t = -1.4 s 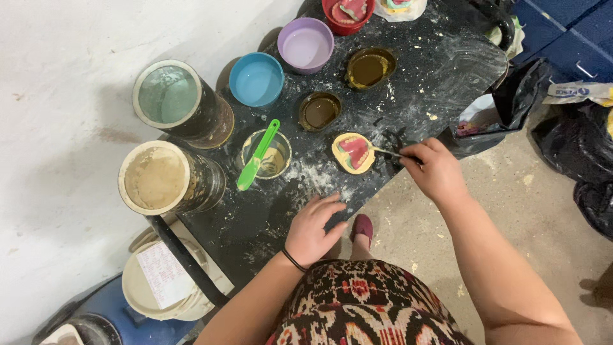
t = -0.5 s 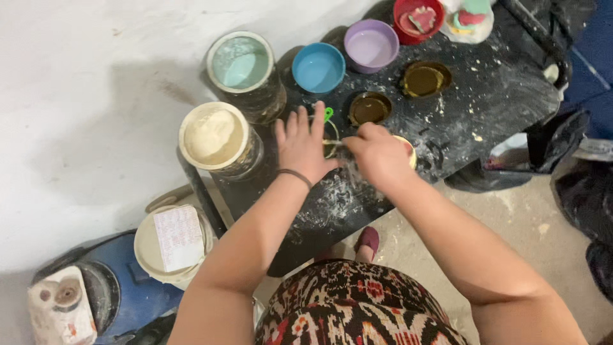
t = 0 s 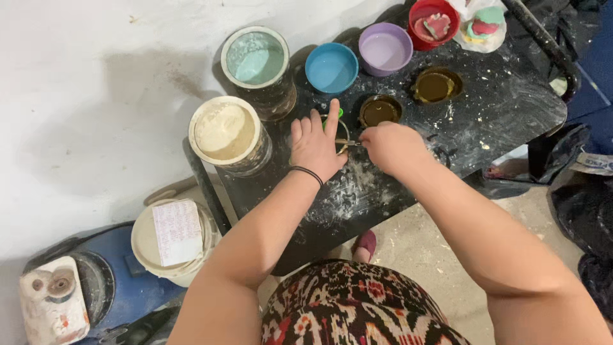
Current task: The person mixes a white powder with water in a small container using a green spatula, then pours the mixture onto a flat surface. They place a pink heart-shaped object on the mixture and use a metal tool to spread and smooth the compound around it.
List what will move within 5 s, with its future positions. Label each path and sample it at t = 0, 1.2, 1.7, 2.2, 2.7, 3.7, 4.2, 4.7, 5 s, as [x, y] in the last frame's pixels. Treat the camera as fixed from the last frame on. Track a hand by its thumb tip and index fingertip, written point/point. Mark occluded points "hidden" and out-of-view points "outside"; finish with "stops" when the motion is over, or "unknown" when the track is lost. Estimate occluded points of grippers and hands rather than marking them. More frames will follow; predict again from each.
small metal spatula: [354, 143] [453, 155] [426, 185] [435, 183] [445, 177] [350, 148] [363, 145] [452, 165] [442, 165]
left hand: [346, 154]/[333, 101] [411, 213]/[393, 143] [394, 211]/[384, 164] [395, 213]/[388, 172] [395, 213]/[389, 175] [348, 157]/[330, 102] [346, 156]/[332, 101] [395, 186]/[404, 137] [396, 181]/[399, 132]
right hand: [367, 139]/[366, 141] [455, 156]/[443, 163] [431, 197]/[431, 188] [444, 195]/[445, 186] [453, 188]/[453, 181] [368, 153]/[365, 152] [377, 148]/[382, 149] [459, 174]/[459, 165] [448, 174]/[446, 166]

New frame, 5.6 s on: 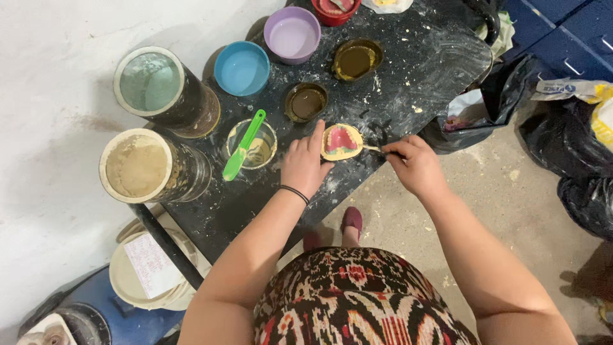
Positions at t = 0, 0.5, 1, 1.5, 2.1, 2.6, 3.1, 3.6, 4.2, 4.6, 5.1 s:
small metal spatula: [382, 149] [380, 156] [366, 168] [362, 159] [359, 163] [334, 162] [290, 150] [383, 138] [310, 129] [311, 132] [312, 135]
left hand: [331, 166]/[319, 121] [335, 169]/[322, 124] [336, 171]/[322, 126] [330, 177]/[314, 130] [323, 186]/[311, 139] [281, 180]/[252, 133] [276, 159]/[240, 110] [341, 183]/[314, 130] [283, 179]/[267, 144] [266, 170]/[237, 117] [274, 178]/[246, 134]
right hand: [389, 157]/[386, 148] [387, 162]/[385, 154] [372, 175]/[369, 166] [369, 168]/[364, 158] [367, 172]/[364, 162] [338, 169]/[335, 158] [309, 159]/[306, 158] [384, 136]/[378, 140] [323, 133]/[315, 123] [285, 142]/[287, 150] [320, 138]/[319, 132]

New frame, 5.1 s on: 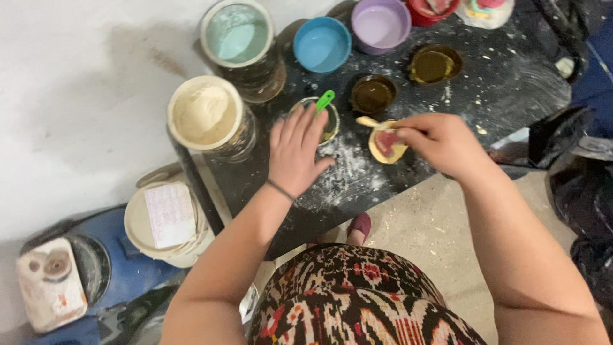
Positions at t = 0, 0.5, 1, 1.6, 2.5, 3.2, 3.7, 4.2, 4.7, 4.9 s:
small metal spatula: [388, 128] [414, 166] [418, 167] [414, 165] [420, 158] [421, 154] [422, 153] [425, 152] [436, 142] [433, 142]
left hand: [330, 161]/[324, 110] [366, 209]/[371, 195] [363, 207]/[367, 196] stops
right hand: [397, 133]/[394, 127] [417, 170]/[417, 162] [426, 171]/[426, 165] [423, 170]/[420, 164] [429, 160]/[427, 155] [432, 155]/[428, 150] [430, 155]/[429, 151] [435, 154]/[434, 149] [443, 149]/[442, 142] [438, 150]/[437, 142]

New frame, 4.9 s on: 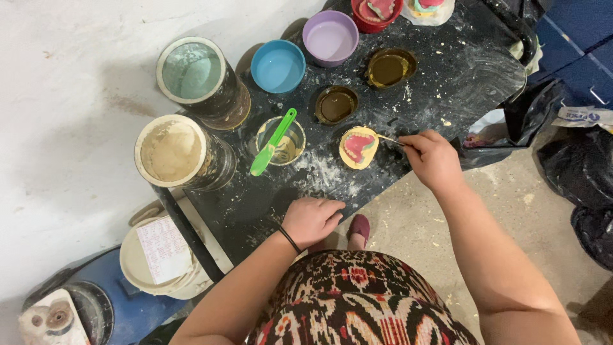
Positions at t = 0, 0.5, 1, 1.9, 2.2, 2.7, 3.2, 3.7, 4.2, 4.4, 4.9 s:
small metal spatula: [398, 142] [394, 162] [356, 160] [313, 150] [355, 126] [378, 172] [393, 156] [394, 150] [390, 172] [387, 171] [388, 167]
left hand: [339, 214]/[343, 205] [340, 214]/[344, 204] [304, 181]/[296, 154] [303, 160]/[277, 105] [308, 164]/[275, 103] [345, 223]/[347, 209] [356, 190]/[330, 133] [362, 215]/[334, 159] [356, 227]/[355, 202] stops
right hand: [404, 148]/[402, 141] [401, 171]/[398, 164] [363, 166]/[360, 156] [315, 149]/[319, 148] [367, 128]/[367, 136] [387, 183]/[383, 173] [394, 158]/[390, 154] [397, 155]/[397, 148] [394, 177]/[394, 169] stops

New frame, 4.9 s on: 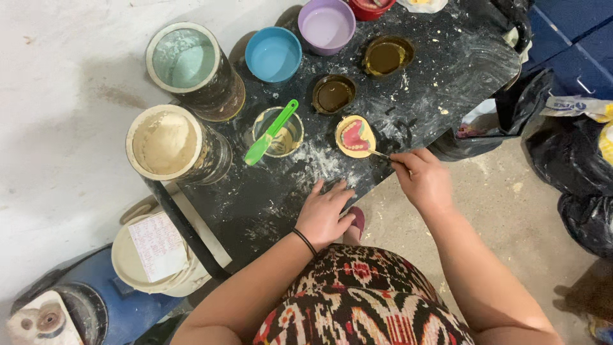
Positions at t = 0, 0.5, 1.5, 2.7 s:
small metal spatula: [387, 156] [390, 155] [386, 164] [352, 101]
left hand: [354, 215]/[353, 193] [353, 214]/[352, 193] [352, 214]/[352, 194] [304, 152]/[273, 98]
right hand: [396, 163]/[393, 156] [399, 163]/[396, 155] [390, 172]/[390, 162] [359, 101]/[358, 99]

